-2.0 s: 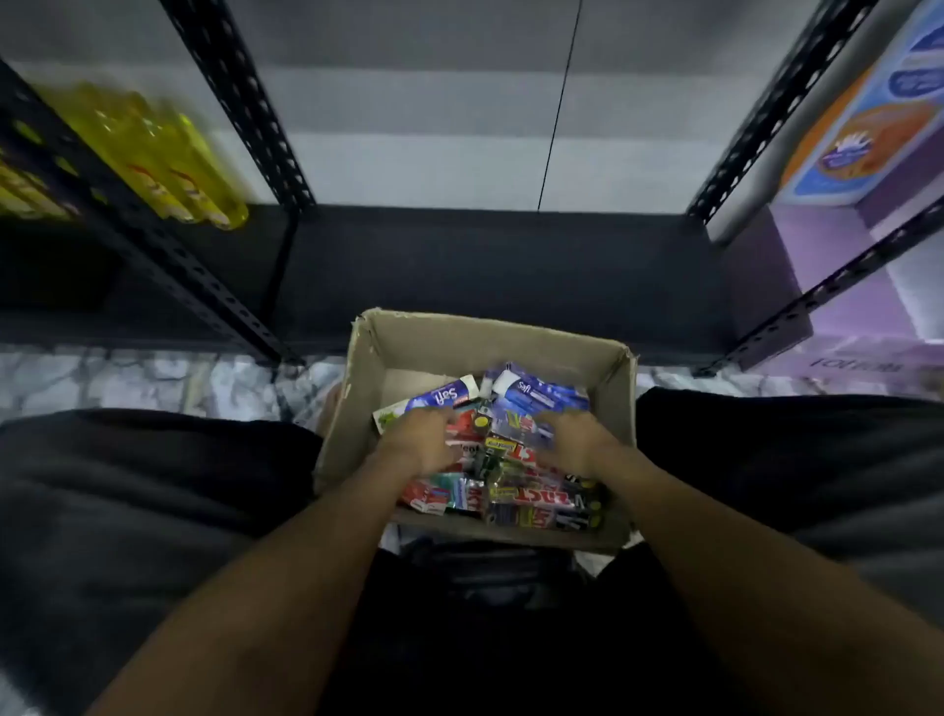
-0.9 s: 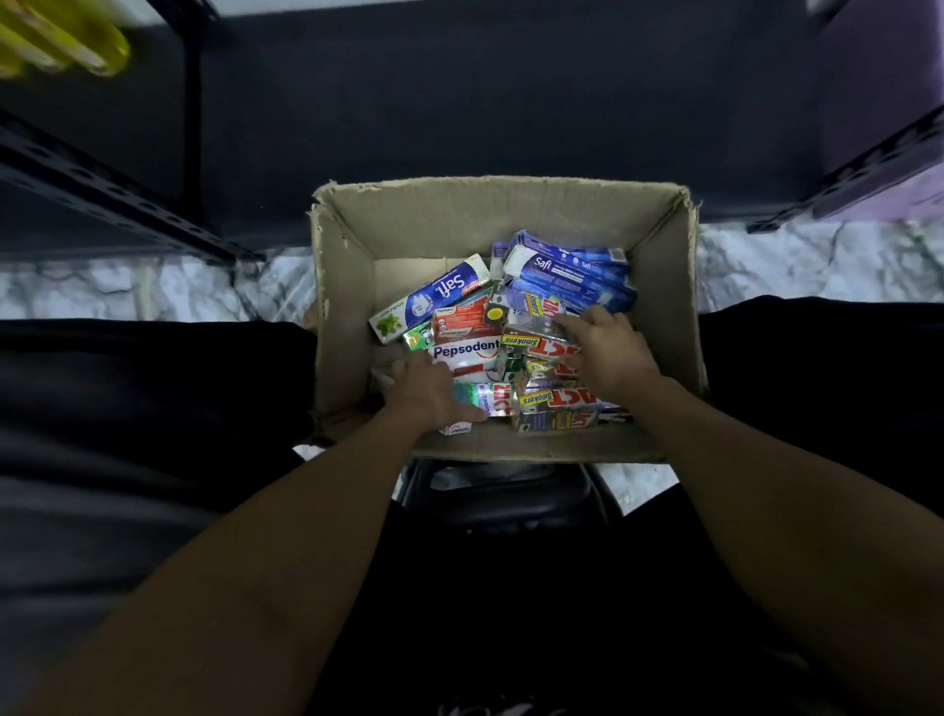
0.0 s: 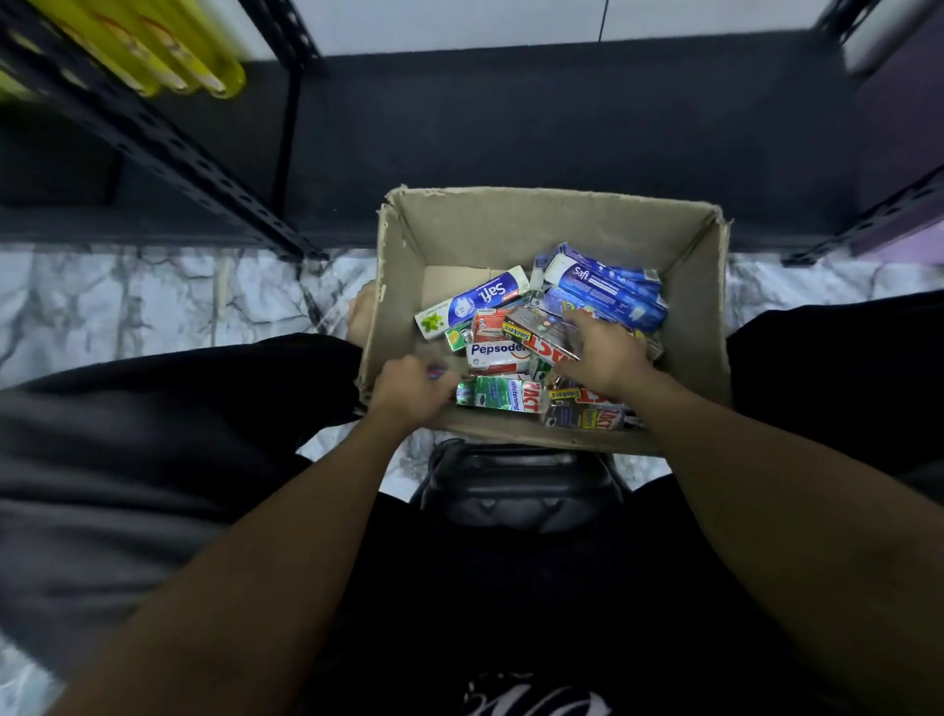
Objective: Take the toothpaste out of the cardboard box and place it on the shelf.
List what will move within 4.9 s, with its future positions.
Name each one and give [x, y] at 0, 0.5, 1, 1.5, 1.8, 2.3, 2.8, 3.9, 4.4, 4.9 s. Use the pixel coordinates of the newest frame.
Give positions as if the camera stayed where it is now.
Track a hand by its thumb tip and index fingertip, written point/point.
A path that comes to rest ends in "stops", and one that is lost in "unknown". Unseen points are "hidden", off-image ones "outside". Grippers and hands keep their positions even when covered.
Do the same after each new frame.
blue and white Pepsodent toothpaste box: [437, 371] [430, 238] hidden hidden hidden hidden hidden hidden hidden hidden
silver Zact Smokers toothpaste box: [544, 334] [568, 180] hidden hidden hidden hidden hidden hidden hidden hidden
left hand: [456, 371]/[446, 369] [465, 255]/[453, 226] unknown
right hand: [552, 365]/[566, 315] [580, 226]/[595, 174] unknown

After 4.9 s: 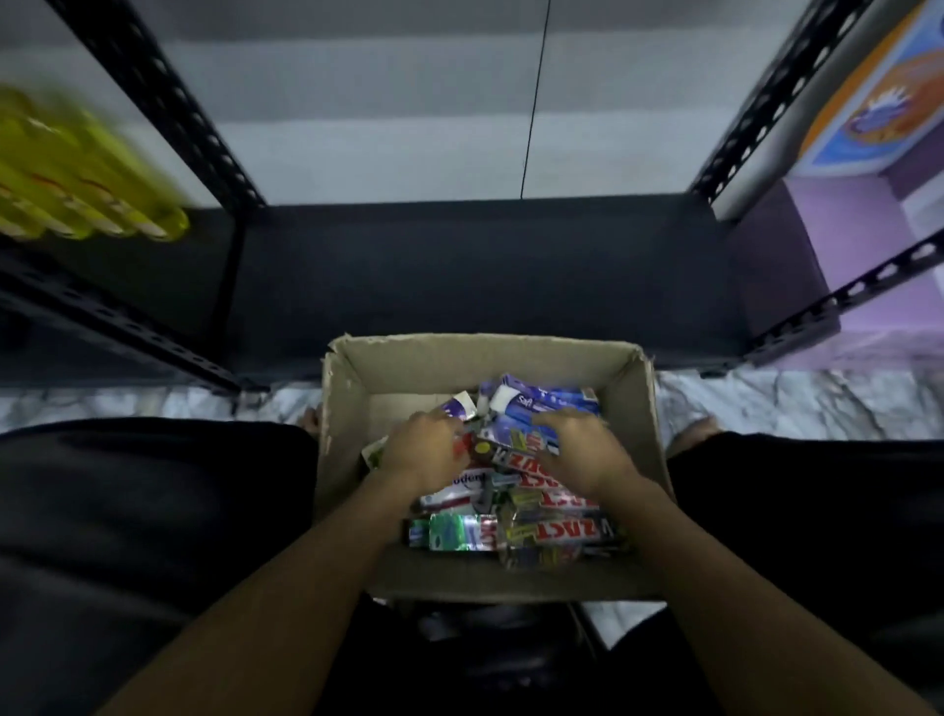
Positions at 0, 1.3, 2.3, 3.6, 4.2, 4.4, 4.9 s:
red toothpaste box: hidden [464, 450] hidden hidden outside outside outside
silver Zact Smokers toothpaste box: [518, 459] [513, 435] hidden hidden outside outside hidden
right hand: [536, 450]/[532, 424] [539, 469]/[554, 439] unknown

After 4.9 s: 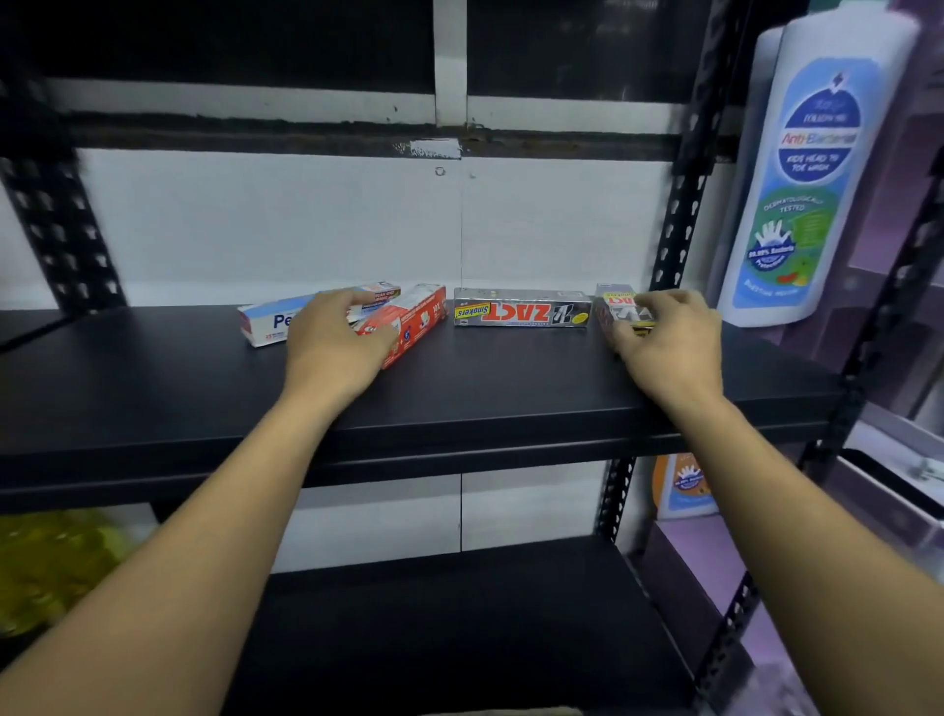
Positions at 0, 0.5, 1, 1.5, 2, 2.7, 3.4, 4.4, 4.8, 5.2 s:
blue Safi toothpaste box: hidden hidden outside outside outside outside outside outside [147, 685] [127, 287]
blue Safi toothpaste box: outside outside outside outside outside outside outside [477, 671] [564, 437] [582, 359]
left hand: [385, 322]/[374, 294] [441, 536]/[445, 491] outside outside outside outside outside outside/[277, 696] [70, 609]/[103, 462] [46, 253]/[6, 226]
right hand: [620, 317]/[638, 299] [502, 543]/[500, 513] outside outside outside outside outside [540, 710]/[515, 615] [671, 446]/[627, 383] [618, 360]/[630, 385]

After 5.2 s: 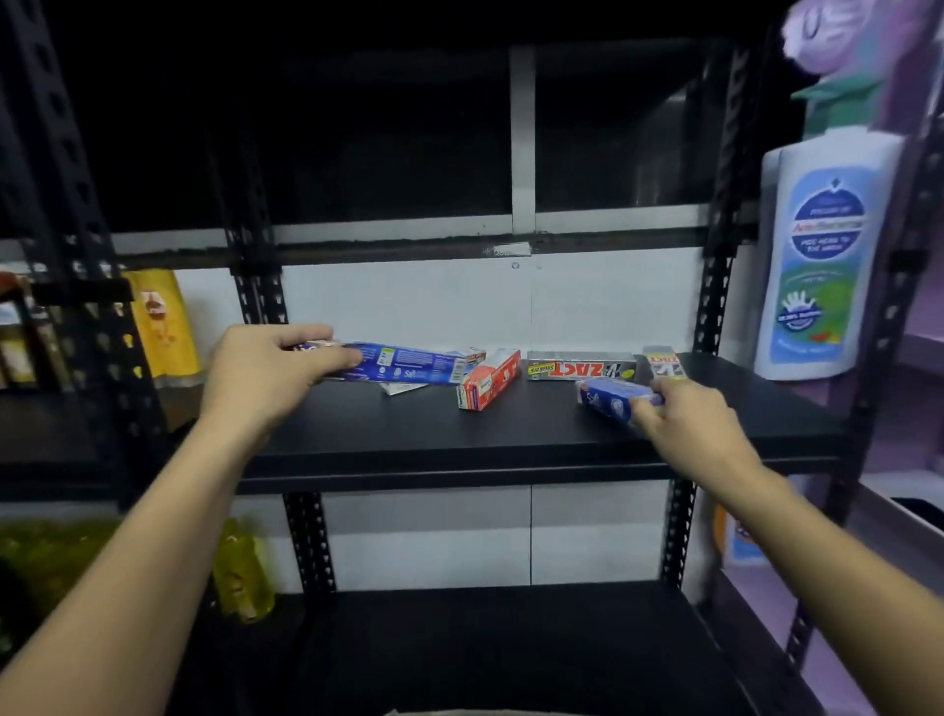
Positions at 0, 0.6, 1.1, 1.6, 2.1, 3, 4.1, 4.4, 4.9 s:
blue Safi toothpaste box: [391, 363] [441, 377] [450, 377] [452, 377] [434, 387] stops
blue Safi toothpaste box: [619, 402] [625, 376] [611, 370] [613, 368] [632, 375] stops
left hand: [359, 349]/[332, 336] [447, 393]/[421, 373] [444, 386]/[437, 370] [430, 389]/[438, 374] [473, 452]/[475, 424] outside outside outside outside
right hand: [643, 402]/[654, 420] [614, 385]/[640, 396] [598, 386]/[616, 371] [611, 393]/[609, 384] [550, 452]/[545, 427] outside outside outside outside

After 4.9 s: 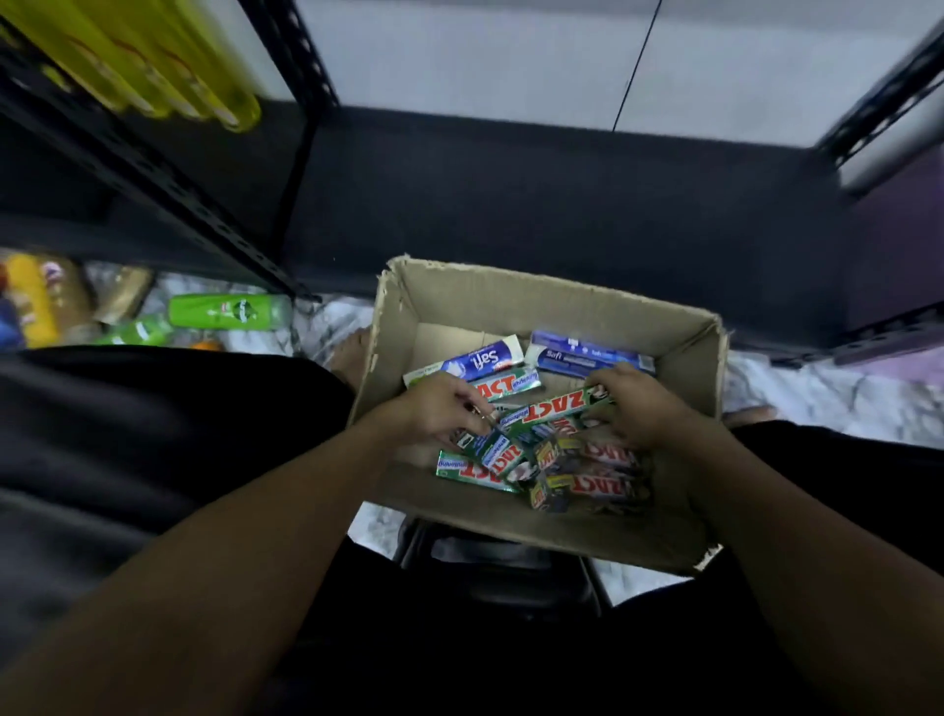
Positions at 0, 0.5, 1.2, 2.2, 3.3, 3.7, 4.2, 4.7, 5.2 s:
green Zact Whitening toothpaste box: [491, 449] [432, 298] hidden hidden hidden hidden hidden hidden hidden
green Zact Whitening toothpaste box: [556, 409] [572, 262] hidden outside hidden hidden hidden hidden hidden
left hand: [486, 435]/[488, 421] [427, 282]/[442, 240] unknown
right hand: [590, 418]/[588, 388] [634, 258]/[628, 228] unknown

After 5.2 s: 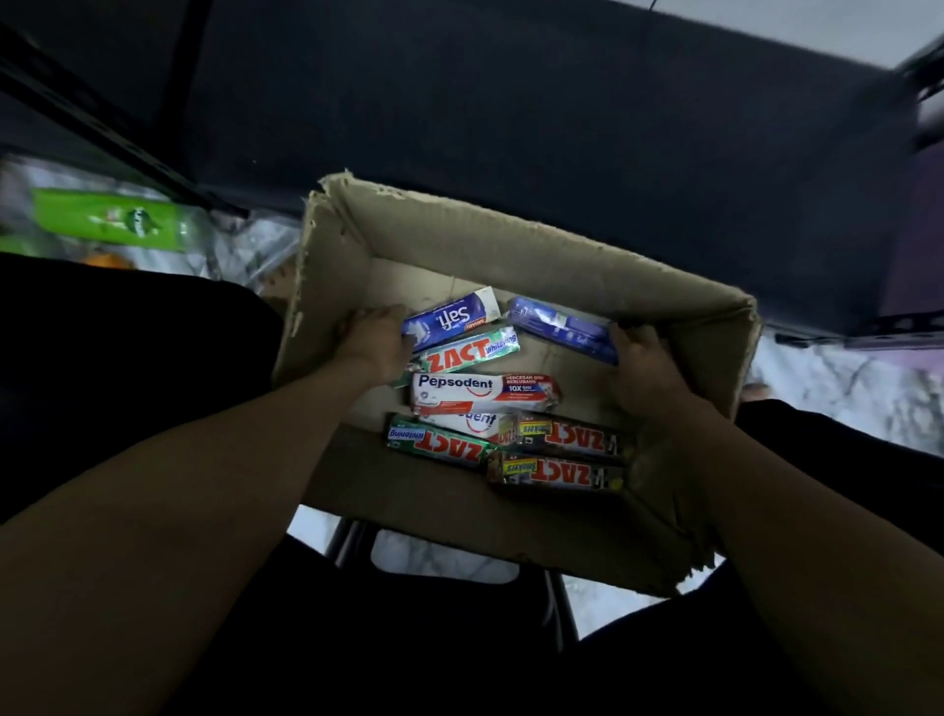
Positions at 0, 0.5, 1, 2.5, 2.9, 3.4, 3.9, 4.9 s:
blue Safi toothpaste box: [563, 329] [559, 336] [574, 352] hidden hidden hidden hidden hidden
left hand: [412, 329]/[399, 308] [405, 343]/[404, 329] [421, 335]/[422, 312] unknown
right hand: [610, 372]/[616, 324] [616, 362]/[615, 333] [595, 370]/[603, 364] unknown

